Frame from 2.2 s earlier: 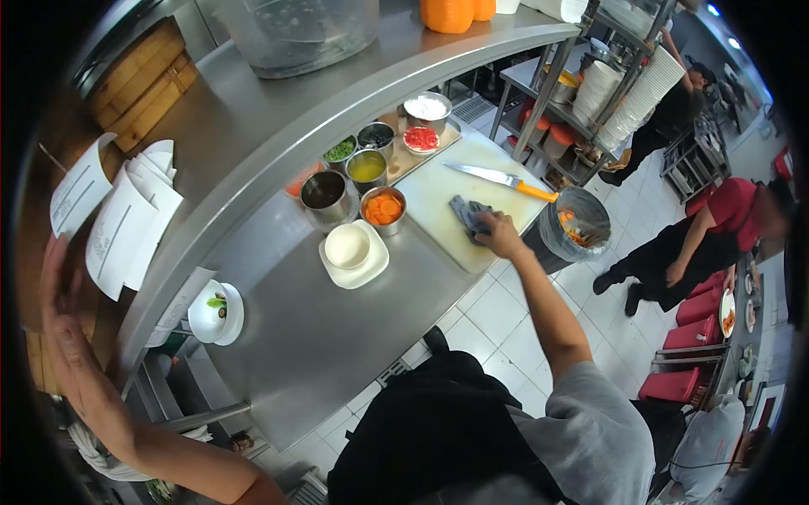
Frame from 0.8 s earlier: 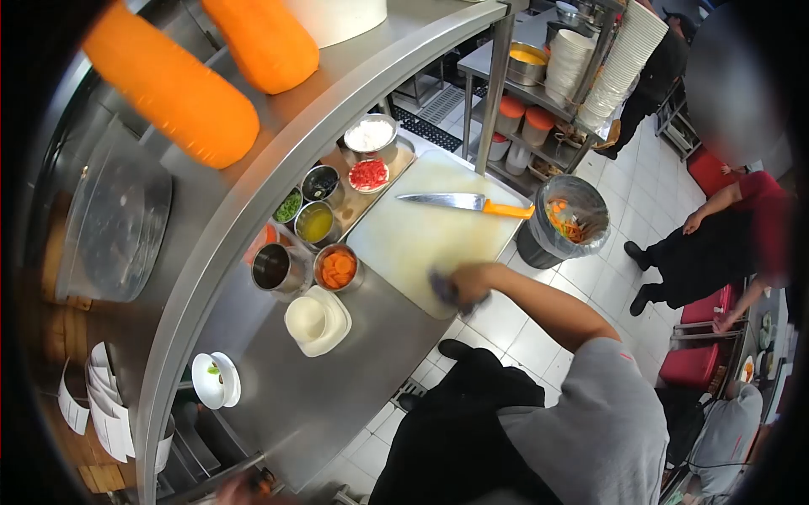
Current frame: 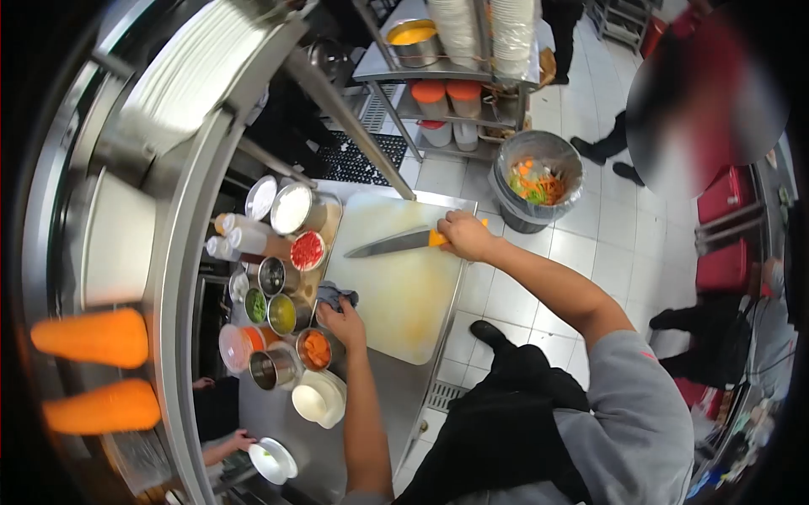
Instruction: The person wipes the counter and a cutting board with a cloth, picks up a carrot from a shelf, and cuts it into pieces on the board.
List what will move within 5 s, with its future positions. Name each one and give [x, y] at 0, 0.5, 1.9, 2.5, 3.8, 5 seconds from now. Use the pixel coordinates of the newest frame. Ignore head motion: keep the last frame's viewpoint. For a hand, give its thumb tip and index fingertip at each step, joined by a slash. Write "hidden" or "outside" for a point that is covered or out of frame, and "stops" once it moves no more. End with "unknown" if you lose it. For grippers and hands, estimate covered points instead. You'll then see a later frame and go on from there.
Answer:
blue-grey wiping cloth: [335, 297] [462, 246] [508, 288] [466, 326] [330, 151] [430, 196]
chef's knife with orange handle: [417, 240] [552, 244] [563, 276] [507, 253] [388, 284] [388, 284]
left hand: [343, 295]/[328, 291] [447, 242]/[447, 231] [481, 280]/[487, 261] [452, 334]/[459, 318] [334, 129]/[302, 122] [322, 243]/[325, 239]
right hand: [447, 246]/[446, 229] [568, 284]/[579, 273] [581, 324]/[590, 312] [532, 287]/[539, 275] [332, 155]/[325, 148] [444, 196]/[423, 191]

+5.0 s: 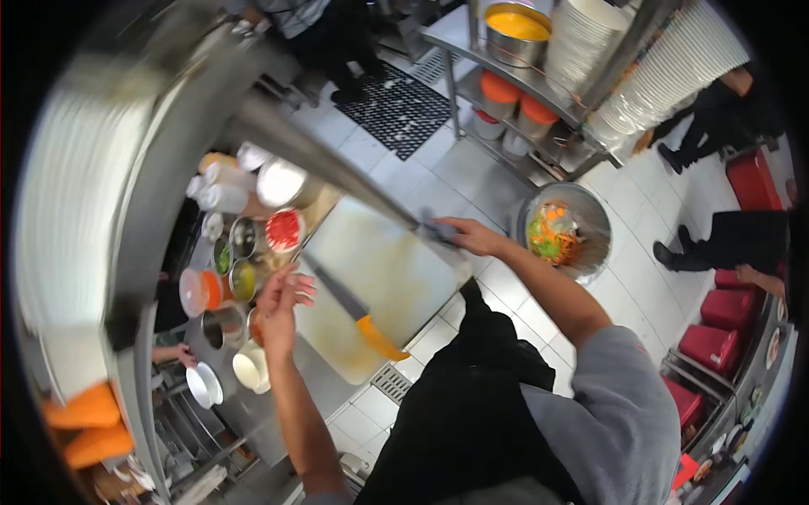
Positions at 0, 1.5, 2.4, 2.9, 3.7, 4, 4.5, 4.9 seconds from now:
blue-grey wiping cloth: [437, 230] [288, 434] [273, 416] [217, 456] [221, 450] [195, 397] [216, 395] [311, 473]
left hand: [291, 274]/[297, 261] [363, 484]/[366, 479] [386, 489]/[389, 489] [333, 502]/[337, 498] [218, 457]/[216, 445] [196, 400]/[197, 393] [226, 405]/[222, 398] [309, 465]/[311, 464]
right hand: [451, 237]/[433, 219] [309, 443]/[294, 441] [250, 408]/[250, 402] [215, 456]/[206, 445] [276, 435]/[262, 425] [287, 433]/[275, 423] [274, 438]/[265, 426] [290, 428]/[281, 415]

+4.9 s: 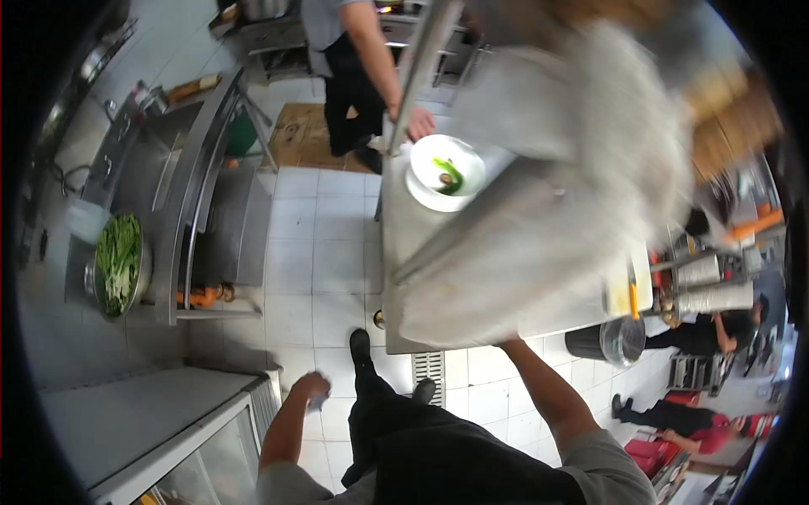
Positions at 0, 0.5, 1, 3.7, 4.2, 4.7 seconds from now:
blue-grey wiping cloth: [319, 395] [473, 395] [510, 331] hidden hidden [385, 327]
left hand: [332, 383]/[326, 383] [462, 402]/[463, 389] [494, 352]/[499, 327] unknown
right hand: [474, 315]/[479, 294] [466, 414]/[466, 392] [495, 346]/[502, 337] unknown

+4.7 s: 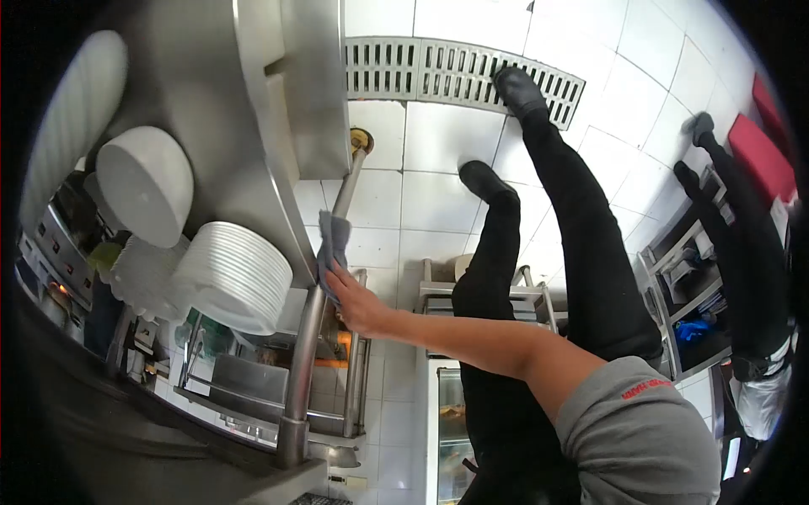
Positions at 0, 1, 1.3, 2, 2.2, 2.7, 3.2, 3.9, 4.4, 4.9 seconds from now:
blue-grey wiping cloth: [332, 250] [296, 367] [311, 375] [114, 482] hidden [121, 451] hidden [93, 468] [106, 454] hidden
right hand: [339, 306]/[326, 269] [318, 380]/[284, 370] [324, 422]/[290, 402] unknown

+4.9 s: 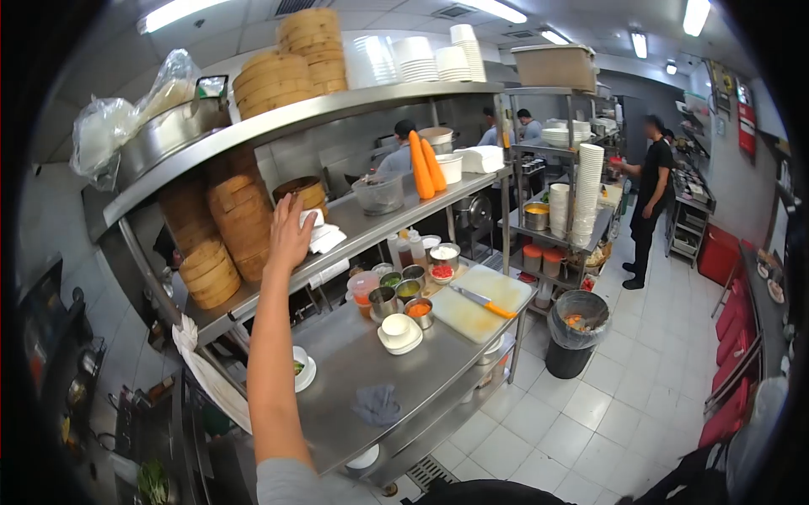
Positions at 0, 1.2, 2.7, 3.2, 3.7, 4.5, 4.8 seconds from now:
large peeled carrot: [421, 167] [421, 167] [392, 169] hidden hidden [670, 278] [693, 270]
left hand: [310, 211]/[299, 197] [393, 185]/[376, 165] [403, 169]/[391, 159] unknown
right hand: outside [537, 443]/[538, 444] [546, 371]/[545, 371] unknown

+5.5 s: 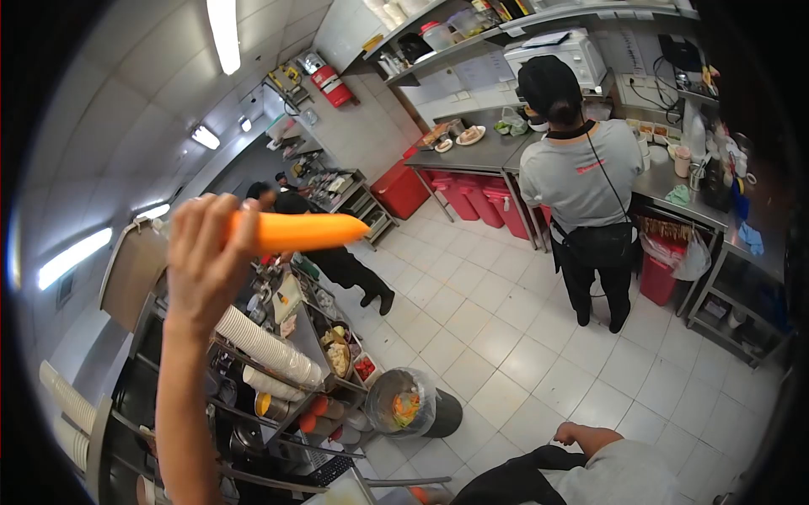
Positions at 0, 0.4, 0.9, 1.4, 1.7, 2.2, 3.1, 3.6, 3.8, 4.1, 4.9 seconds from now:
large peeled carrot: [291, 232] [254, 204] [241, 212] [168, 228] [182, 245] [187, 242] [189, 251] [199, 250] [194, 255] [216, 316] outside
left hand: [246, 231]/[255, 198] [215, 210]/[225, 168] [204, 217]/[215, 178] [181, 227]/[176, 220] [194, 248]/[184, 240] [198, 246]/[188, 236] [201, 257]/[189, 242] [211, 265]/[198, 247] [206, 272]/[191, 251] [225, 344]/[208, 317] unknown
right hand: [562, 443]/[556, 441] [557, 451]/[543, 449] [563, 443]/[552, 442] [562, 444]/[554, 441] [563, 446]/[557, 444] [551, 443]/[556, 444] [563, 444]/[557, 443] [562, 448]/[556, 444] [563, 446]/[557, 443] [568, 443]/[560, 440] [525, 429]/[522, 431]

